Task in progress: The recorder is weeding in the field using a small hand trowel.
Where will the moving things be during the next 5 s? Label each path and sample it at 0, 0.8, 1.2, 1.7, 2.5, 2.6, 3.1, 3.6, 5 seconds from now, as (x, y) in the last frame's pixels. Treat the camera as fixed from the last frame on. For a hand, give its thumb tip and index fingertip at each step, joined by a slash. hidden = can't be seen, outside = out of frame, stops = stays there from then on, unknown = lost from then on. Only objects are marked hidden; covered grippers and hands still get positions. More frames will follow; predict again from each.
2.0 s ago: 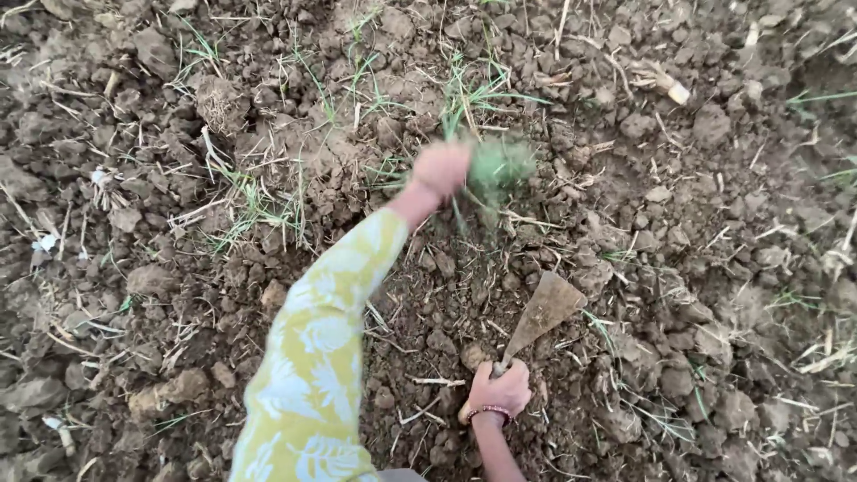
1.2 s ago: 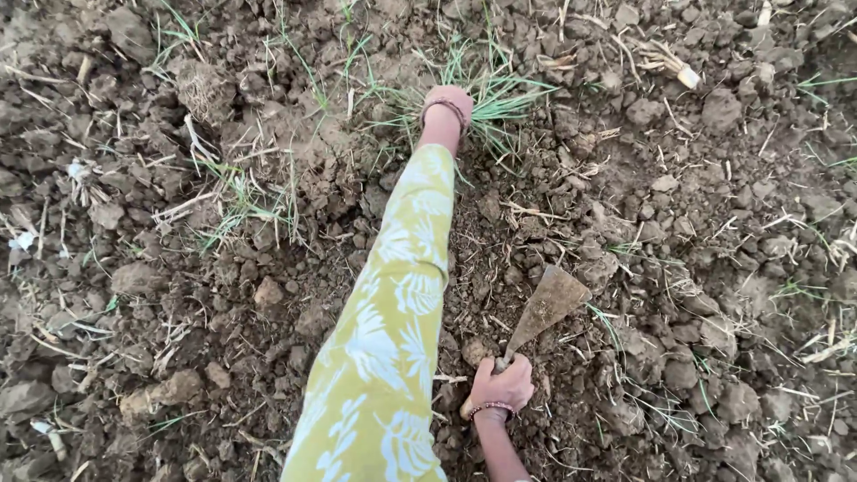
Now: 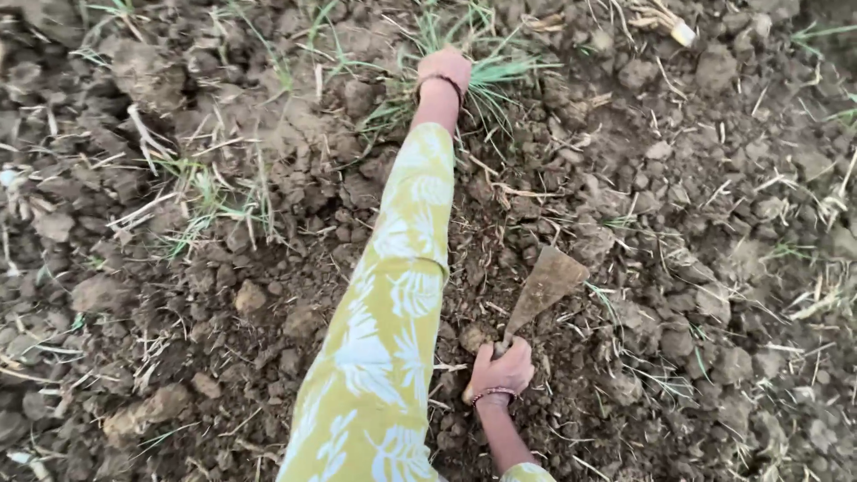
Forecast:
hand trowel with wooden handle: (533, 299) (532, 296) (547, 303) (547, 307) (542, 308) (540, 311) (543, 301) (555, 322) (265, 334)
bunch of green grass weeds: (475, 78) (453, 77) (492, 240) (532, 192) (522, 163) (517, 168) (438, 358) (319, 307) (219, 197)
left hand: (459, 63)/(454, 60) (437, 78)/(431, 79) (474, 229)/(466, 227) (524, 182)/(521, 181) (498, 171)/(495, 171) (498, 176)/(496, 175) (424, 359)/(432, 346) (317, 321)/(307, 314) (199, 219)/(198, 205)
right hand: (490, 343)/(513, 338) (492, 343)/(514, 338) (506, 342)/(529, 341) (504, 348)/(527, 345) (501, 351)/(521, 347) (500, 352)/(520, 348) (506, 339)/(522, 340) (525, 359)/(531, 352) (314, 378)/(284, 344)

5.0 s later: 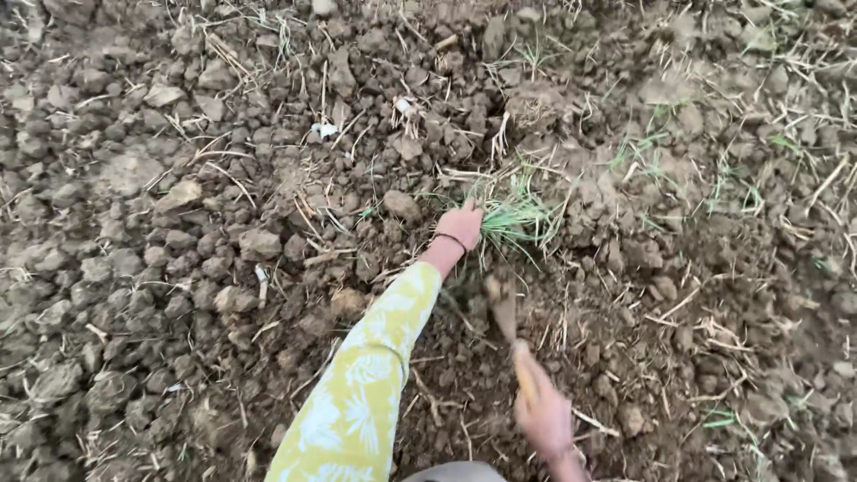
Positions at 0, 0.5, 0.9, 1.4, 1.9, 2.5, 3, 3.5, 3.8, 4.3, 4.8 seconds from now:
hand trowel with wooden handle: (510, 328) (494, 294) (508, 292) (505, 291) (505, 318) (562, 374) (516, 291) (520, 287) (517, 287) (525, 291) (519, 310)
bunch of green grass weeds: (503, 218) (503, 204) (501, 212) (505, 242) (479, 289) (431, 268) (498, 200) (525, 184) (529, 194) (530, 208) (521, 284)
left hand: (478, 222)/(481, 214) (481, 207)/(478, 209) (478, 221)/(473, 219) (481, 251)/(476, 247) (467, 306)/(459, 287) (436, 269)/(429, 261) (489, 220)/(482, 206) (508, 202)/(510, 191) (507, 205)/(507, 202) (507, 215)/(505, 211) (488, 290)/(487, 285)
right hand: (525, 388)/(526, 345) (500, 338)/(505, 305) (508, 335)/(510, 299) (494, 317)/(504, 321) (498, 333)/(517, 332) (577, 450)/(592, 410) (514, 330)/(529, 304) (520, 325)/(533, 297) (514, 334)/(531, 305) (518, 311)/(533, 285) (512, 331)/(530, 305)

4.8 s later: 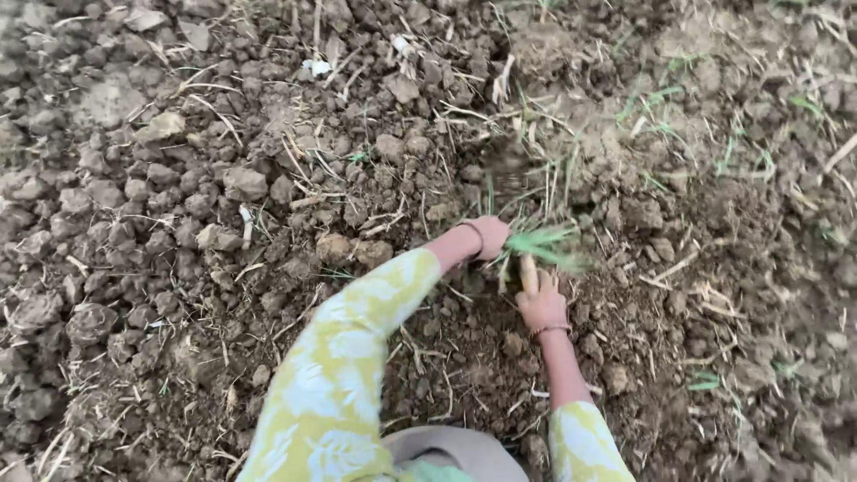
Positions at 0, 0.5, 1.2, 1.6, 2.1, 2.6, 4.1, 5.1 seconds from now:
hand trowel with wooden handle: (528, 270) (534, 343) (588, 248) (540, 245) (545, 221) (535, 239) (601, 315) (607, 315)
bunch of green grass weeds: (530, 244) (462, 180) (449, 178) (442, 181) (444, 190) (441, 191) (525, 243) (517, 136)
left hand: (496, 251)/(495, 246) (451, 199)/(443, 196) (446, 201)/(436, 192) (448, 201)/(435, 191) (449, 206)/(438, 198) (446, 208)/(434, 197) (496, 232)/(490, 228) (500, 134)/(497, 135)
right hand: (521, 292)/(540, 266) (537, 413)/(562, 381) (597, 274)/(604, 272) (526, 286)/(543, 261) (540, 242)/(545, 232) (524, 276)/(542, 265) (541, 361)/(562, 362) (542, 363)/(565, 367)

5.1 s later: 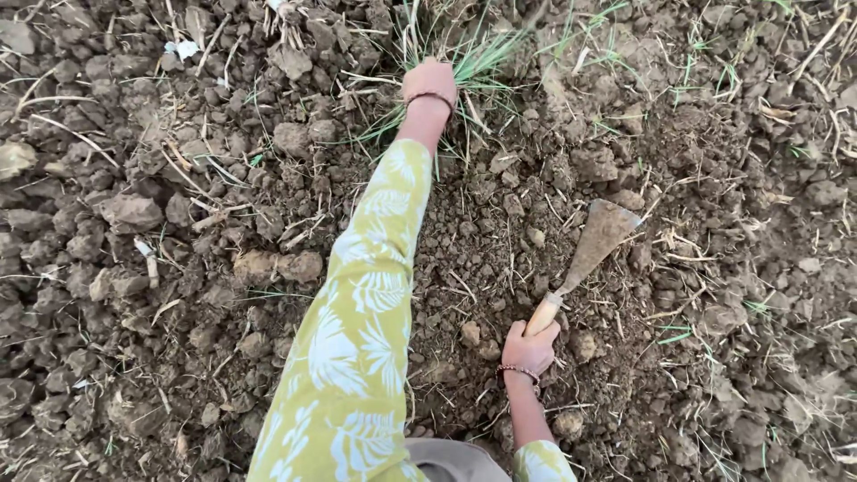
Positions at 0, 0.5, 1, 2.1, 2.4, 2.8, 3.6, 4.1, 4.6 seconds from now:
hand trowel with wooden handle: (585, 261) (582, 262) (587, 266) (613, 291) (685, 266) (547, 142) (529, 309) (528, 316) (675, 335)
bunch of green grass weeds: (463, 74) (485, 238) (463, 108) (487, 212) (475, 217) (466, 214) (483, 149) (515, 186) (480, 198)
left hand: (443, 75)/(441, 76) (463, 230)/(461, 220) (442, 108)/(439, 105) (460, 225)/(468, 207) (451, 232)/(460, 208) (449, 226)/(459, 193) (483, 166)/(477, 152) (500, 180)/(500, 167) (483, 211)/(467, 190)
right hand: (522, 321)/(547, 321) (522, 322)/(546, 324) (524, 324)/(548, 326) (611, 356)/(641, 335) (748, 350)/(755, 307) (542, 189)/(562, 166) (499, 381)/(521, 367) (503, 386)/(524, 373) (756, 424)/(765, 392)

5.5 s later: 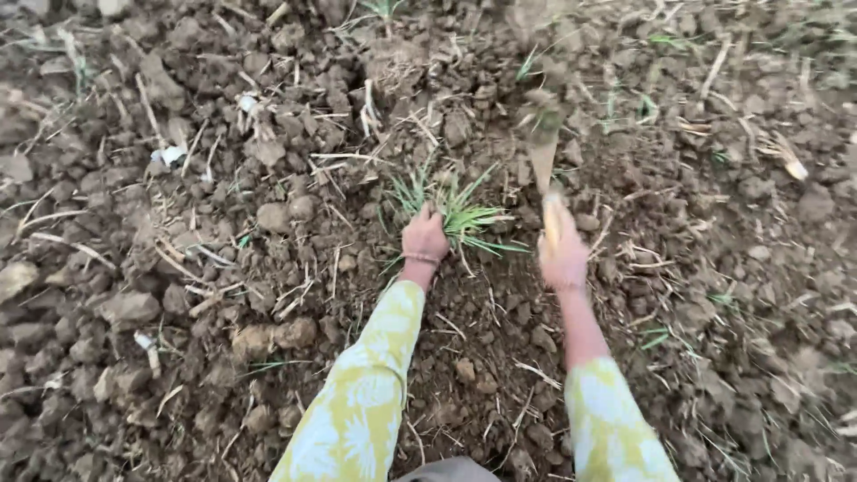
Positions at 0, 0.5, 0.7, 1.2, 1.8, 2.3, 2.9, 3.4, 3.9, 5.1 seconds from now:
hand trowel with wooden handle: (544, 178) (550, 328) (546, 352) (553, 334) (548, 349) (554, 351) (547, 355) (545, 360) (560, 354) (565, 330)
bunch of green grass weeds: (455, 217) (457, 224) (545, 295) (521, 170) (526, 177) (526, 184) (509, 184) (502, 215) (412, 263) (445, 271)
left hand: (441, 224)/(438, 215) (456, 241)/(451, 231) (535, 282)/(553, 277) (516, 187)/(510, 173) (506, 177)/(505, 175) (511, 183)/(505, 179) (499, 181)/(492, 182) (486, 210)/(484, 209) (448, 283)/(449, 275) (431, 285)/(430, 267)
right hand: (541, 231)/(562, 196) (533, 393)/(567, 367) (532, 395)/(564, 365) (536, 407)/(564, 381) (536, 418)/(546, 402) (541, 423)/(552, 405) (540, 425)/(550, 408) (537, 430)/(546, 412) (546, 421)/(554, 408) (566, 396)/(588, 366)

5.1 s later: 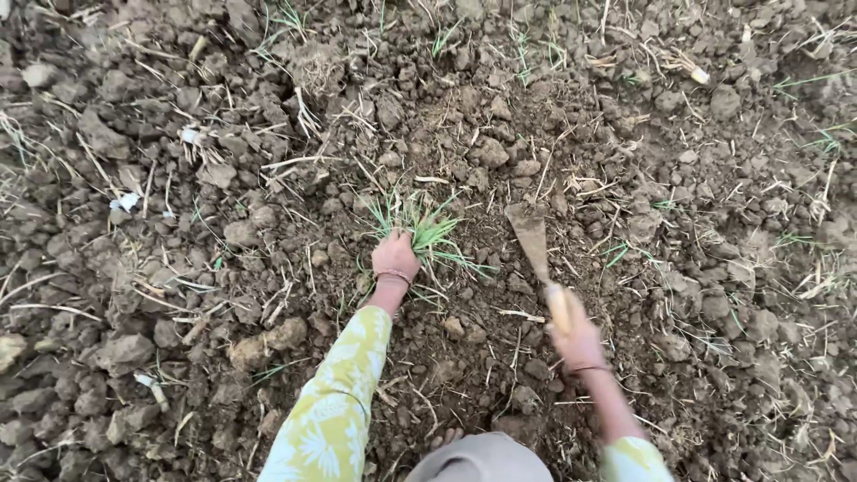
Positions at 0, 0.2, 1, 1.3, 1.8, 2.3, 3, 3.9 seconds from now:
hand trowel with wooden handle: (541, 265) (599, 236) (437, 64) (432, 50) (440, 63) (472, 65) (495, 69) (480, 63)
bunch of green grass weeds: (423, 236) (420, 228) (412, 231) (419, 230) (420, 234) (430, 207) (448, 177) (454, 32)
left hand: (412, 251)/(408, 235) (408, 246)/(405, 228) (408, 234)/(398, 217) (418, 240)/(409, 224) (415, 242)/(408, 225) (425, 223)/(411, 221) (446, 200)/(438, 198) (450, 29)/(445, 26)
right hand: (552, 322)/(567, 293) (631, 277)/(630, 263) (447, 58)/(465, 54) (442, 50)/(455, 48) (449, 60)/(460, 56) (476, 86)/(474, 72) (515, 93)/(506, 64) (495, 95)/(489, 66)

